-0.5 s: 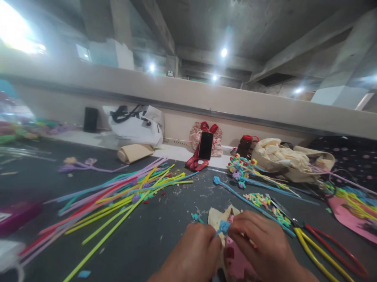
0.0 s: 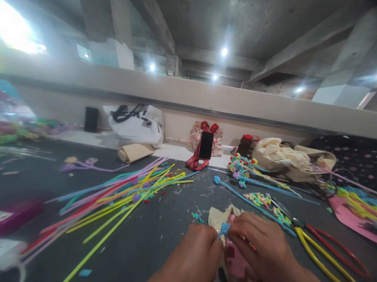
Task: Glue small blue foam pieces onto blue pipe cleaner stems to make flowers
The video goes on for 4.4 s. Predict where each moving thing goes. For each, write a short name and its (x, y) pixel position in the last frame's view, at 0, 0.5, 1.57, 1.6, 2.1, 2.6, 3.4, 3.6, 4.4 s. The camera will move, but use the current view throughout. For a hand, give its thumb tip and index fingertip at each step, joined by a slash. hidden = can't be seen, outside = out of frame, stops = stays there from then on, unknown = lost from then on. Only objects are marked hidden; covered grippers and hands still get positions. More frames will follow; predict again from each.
blue pipe cleaner flower stem: (223, 230) (224, 231) (224, 226) (224, 227) (222, 224) (205, 204) (217, 206) (211, 207) (184, 218)
left hand: (220, 242)/(223, 271) (221, 243)/(222, 273) (230, 239)/(234, 265) (230, 239)/(235, 265) (229, 232)/(234, 253) (213, 206)/(220, 212) (206, 199)/(205, 202) (216, 211)/(211, 218) (199, 198)/(190, 205)
right hand: (234, 233)/(230, 239) (235, 234)/(228, 238) (246, 236)/(230, 227) (245, 237)/(229, 228) (256, 231)/(246, 210) (212, 240)/(207, 249) (208, 222)/(211, 237) (202, 233)/(204, 248) (224, 206)/(224, 216)

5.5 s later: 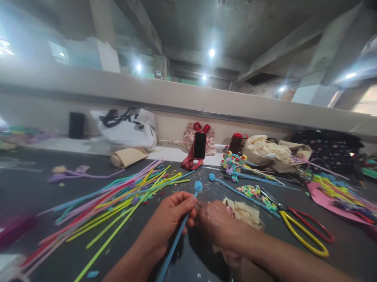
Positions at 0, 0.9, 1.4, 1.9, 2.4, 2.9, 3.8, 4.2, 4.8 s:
blue pipe cleaner flower stem: (186, 219) (183, 219) (184, 222) (193, 219) (196, 217) stops
left hand: (199, 196)/(195, 206) (196, 194)/(194, 204) (198, 198)/(195, 206) (202, 202)/(199, 207) (205, 202)/(203, 210) (206, 203)/(204, 218) (203, 203)/(203, 214) (201, 203)/(203, 212) (204, 203)/(203, 217)
right hand: (200, 222)/(198, 221) (213, 210)/(209, 211) (200, 219)/(195, 223) (208, 213)/(202, 212) (207, 208)/(205, 211) (207, 209)/(209, 214) (208, 200)/(213, 205) (210, 207)/(216, 208) (210, 210)/(207, 206)

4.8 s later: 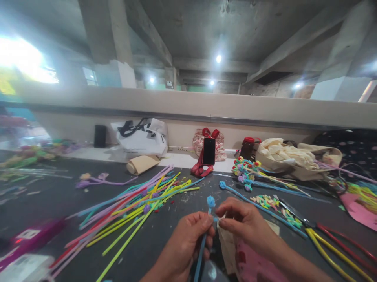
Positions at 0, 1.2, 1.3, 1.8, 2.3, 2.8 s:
blue pipe cleaner flower stem: (206, 233) (205, 234) (205, 233) (206, 228) (207, 236) (216, 227)
left hand: (214, 215)/(213, 231) (213, 219)/(217, 230) (211, 218)/(218, 231) (213, 218)/(215, 228) (216, 217)/(219, 227) (224, 219)/(226, 234)
right hand: (220, 223)/(217, 219) (232, 201)/(232, 207) (231, 202)/(231, 206) (229, 206)/(231, 211) (219, 224)/(217, 229) (277, 275)/(270, 259)

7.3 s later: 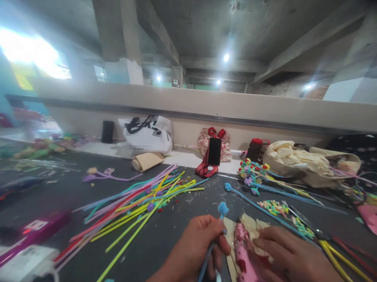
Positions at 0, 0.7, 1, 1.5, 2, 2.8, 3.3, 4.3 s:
blue pipe cleaner flower stem: (216, 233) (224, 223) (233, 234) (233, 242) (233, 245) (234, 237) (233, 231) (209, 222)
pink hot glue gun: (247, 259) (254, 271) stops
left hand: (226, 220)/(227, 243) (230, 225)/(231, 247) (231, 247)/(234, 270) (226, 259)/(234, 273) (227, 261)/(237, 277) (232, 248)/(241, 265) (233, 234)/(237, 255) (214, 212)/(215, 216)
right hand: (263, 263)/(253, 249) (239, 229)/(238, 237) (248, 228)/(248, 235) (239, 239)/(238, 245) (240, 240)/(239, 247) (254, 227)/(240, 221) (249, 219)/(240, 219) (240, 227)/(242, 246)

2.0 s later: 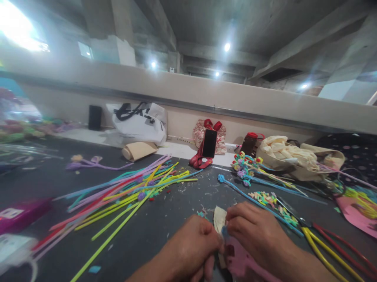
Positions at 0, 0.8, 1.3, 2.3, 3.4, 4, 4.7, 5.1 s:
blue pipe cleaner flower stem: (224, 233) (225, 226) (224, 220) (201, 211) (211, 213) (210, 217) (180, 209) (155, 205)
left hand: (217, 247)/(225, 262) (223, 236)/(230, 251) (224, 223)/(227, 242) (207, 201)/(208, 206) (215, 207)/(209, 219) (216, 209)/(213, 224) (187, 188)/(189, 189) (165, 188)/(167, 185)
right hand: (231, 228)/(229, 235) (245, 216)/(232, 211) (241, 209)/(232, 209) (232, 216)/(232, 234) (209, 225)/(214, 237) (222, 212)/(219, 214) (224, 199)/(220, 202) (209, 229)/(195, 229)

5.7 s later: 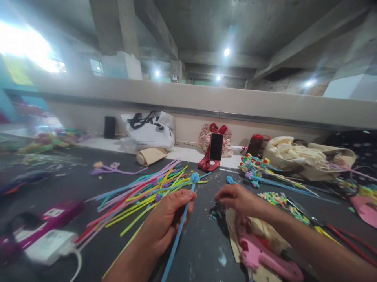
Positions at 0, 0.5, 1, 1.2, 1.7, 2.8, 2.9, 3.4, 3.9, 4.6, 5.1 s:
blue pipe cleaner flower stem: (185, 213) (189, 216) (185, 213) (187, 213) (189, 209) (190, 208) (190, 209) (200, 218) (206, 220) (226, 228) (209, 226)
left hand: (194, 196)/(195, 197) (198, 198)/(199, 203) (192, 194)/(195, 197) (194, 194)/(196, 197) (197, 196)/(198, 200) (198, 196)/(196, 200) (199, 196)/(197, 203) (208, 204)/(203, 214) (216, 216)/(208, 223) (229, 237)/(220, 241) (219, 216)/(211, 226)
right hand: (222, 200)/(216, 202) (226, 195)/(220, 198) (216, 188)/(216, 195) (254, 170)/(254, 178) (199, 251)/(186, 215) (339, 233)/(332, 231) (327, 229)/(331, 242) (266, 242)/(265, 253) (246, 218)/(240, 219) (233, 233)/(223, 222) (239, 199)/(232, 197)

